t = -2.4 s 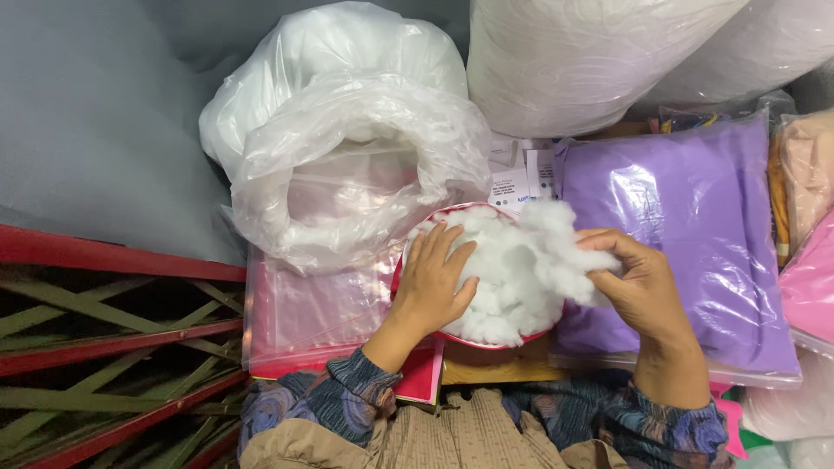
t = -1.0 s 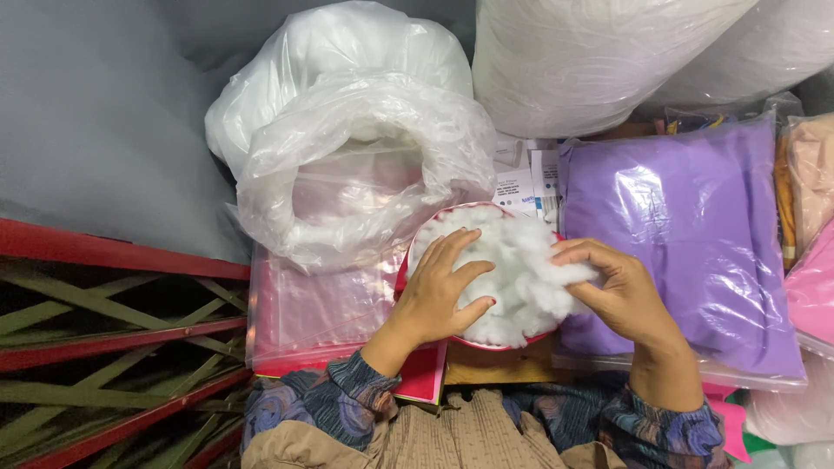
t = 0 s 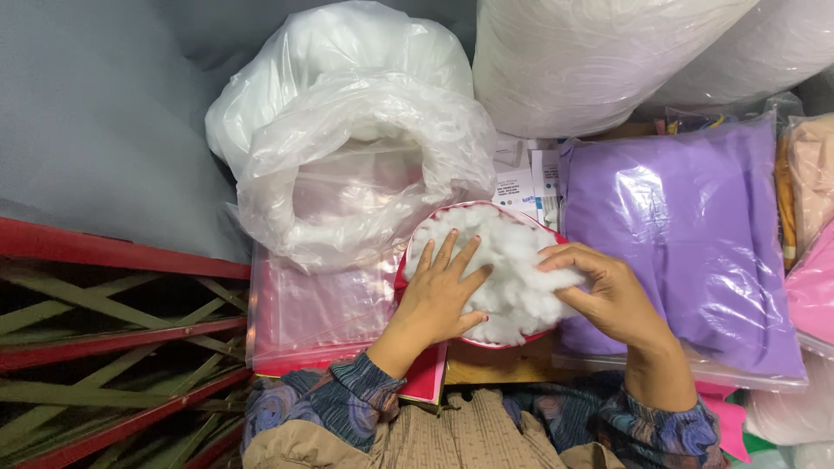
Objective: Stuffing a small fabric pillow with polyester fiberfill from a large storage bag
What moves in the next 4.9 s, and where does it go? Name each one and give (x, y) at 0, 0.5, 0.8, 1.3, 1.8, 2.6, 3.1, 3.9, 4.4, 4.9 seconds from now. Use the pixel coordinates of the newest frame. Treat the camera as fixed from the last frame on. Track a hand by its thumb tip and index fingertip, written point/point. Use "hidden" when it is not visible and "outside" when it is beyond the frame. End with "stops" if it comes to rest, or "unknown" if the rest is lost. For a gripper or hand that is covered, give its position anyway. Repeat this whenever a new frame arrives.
red fabric pillow cover with white stuffing: (485, 275) (487, 274) (487, 275) (490, 271) (484, 278) (514, 294) (496, 288) (493, 275) (488, 288) (490, 278)
clump of white fiberfill: (533, 267) (513, 264) hidden hidden hidden hidden hidden hidden hidden hidden
left hand: (481, 318)/(489, 267) (477, 319)/(467, 282) (465, 324)/(465, 279) (476, 323)/(472, 282) (398, 257)/(398, 244) (440, 288)/(440, 261) (510, 296)/(495, 244) (476, 313)/(463, 284) (478, 291)/(483, 246) (484, 281)/(471, 268)
right hand: (559, 293)/(543, 277) (517, 308)/(492, 283) (502, 325)/(486, 293) (500, 302)/(489, 268) (473, 293)/(477, 242) (468, 317)/(460, 282) (510, 308)/(530, 256) (530, 276)/(527, 242) (523, 333)/(513, 260) (515, 316)/(490, 271)

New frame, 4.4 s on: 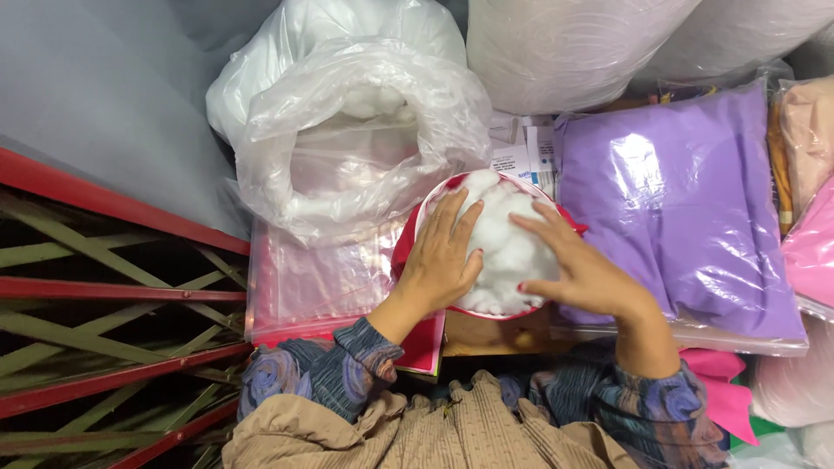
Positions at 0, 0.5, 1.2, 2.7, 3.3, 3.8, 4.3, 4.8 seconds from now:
left hand: (478, 250)/(482, 202) (484, 248)/(471, 237) (483, 289)/(477, 219) (448, 285)/(444, 259) (456, 289)/(450, 255) (476, 290)/(468, 239) (451, 275)/(455, 252) (484, 289)/(474, 226)
right hand: (524, 289)/(513, 217) (517, 286)/(491, 241) (522, 266)/(502, 207) (526, 251)/(510, 219) (512, 274)/(506, 212) (479, 247)/(472, 205) (484, 246)/(481, 222) (496, 271)/(494, 220)

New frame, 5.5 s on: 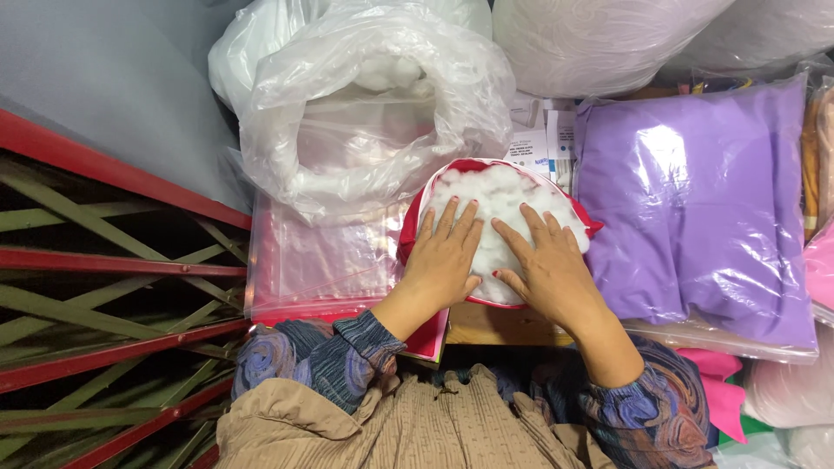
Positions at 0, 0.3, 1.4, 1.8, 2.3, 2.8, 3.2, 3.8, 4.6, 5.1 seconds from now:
left hand: (476, 281)/(477, 221) (475, 281)/(476, 221) (473, 280)/(474, 220) (466, 282)/(470, 223) (446, 232)/(462, 214) (503, 279)/(518, 221) (460, 285)/(469, 233) (486, 263)/(488, 221) (466, 261)/(448, 220) (479, 243)/(469, 196)
right hand: (497, 272)/(499, 222) (496, 272)/(498, 222) (496, 268)/(494, 219) (519, 244)/(509, 205) (509, 256)/(506, 206) (558, 302)/(538, 259) (510, 258)/(502, 236) (543, 260)/(535, 218) (482, 234)/(488, 215) (497, 227)/(498, 192)

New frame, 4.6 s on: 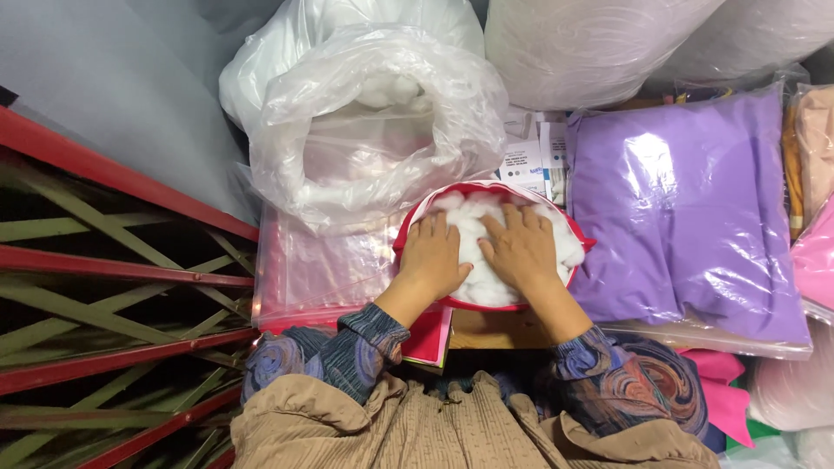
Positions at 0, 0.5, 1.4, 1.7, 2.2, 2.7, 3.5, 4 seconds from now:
left hand: (468, 267)/(450, 228) (479, 247)/(469, 203) (451, 243)/(460, 205) (458, 239)/(479, 205) (486, 249)/(489, 240) (474, 273)/(472, 261) (480, 271)/(489, 247) (469, 287)/(466, 265)
right hand: (482, 241)/(488, 223) (496, 232)/(497, 200) (472, 275)/(462, 258) (516, 247)/(509, 232) (532, 263)/(517, 245) (511, 277)/(503, 224) (525, 277)/(513, 223) (515, 256)/(510, 230)

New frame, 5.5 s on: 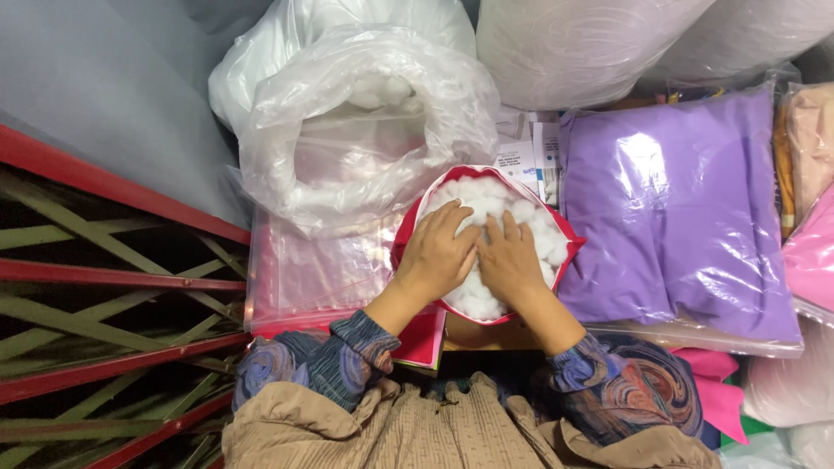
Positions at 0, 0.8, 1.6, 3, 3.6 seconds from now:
red fabric pillow cover with white stuffing: (486, 244) (486, 240) (487, 248) (486, 240) (457, 236)
left hand: (473, 248)/(473, 232) (445, 274)/(448, 222) (476, 264)/(473, 226) (483, 289)/(478, 221) (450, 229)/(444, 191)
right hand: (481, 257)/(475, 235) (500, 245)/(481, 222) (476, 290)/(472, 234) (487, 245)/(487, 202) (470, 228)/(463, 196)

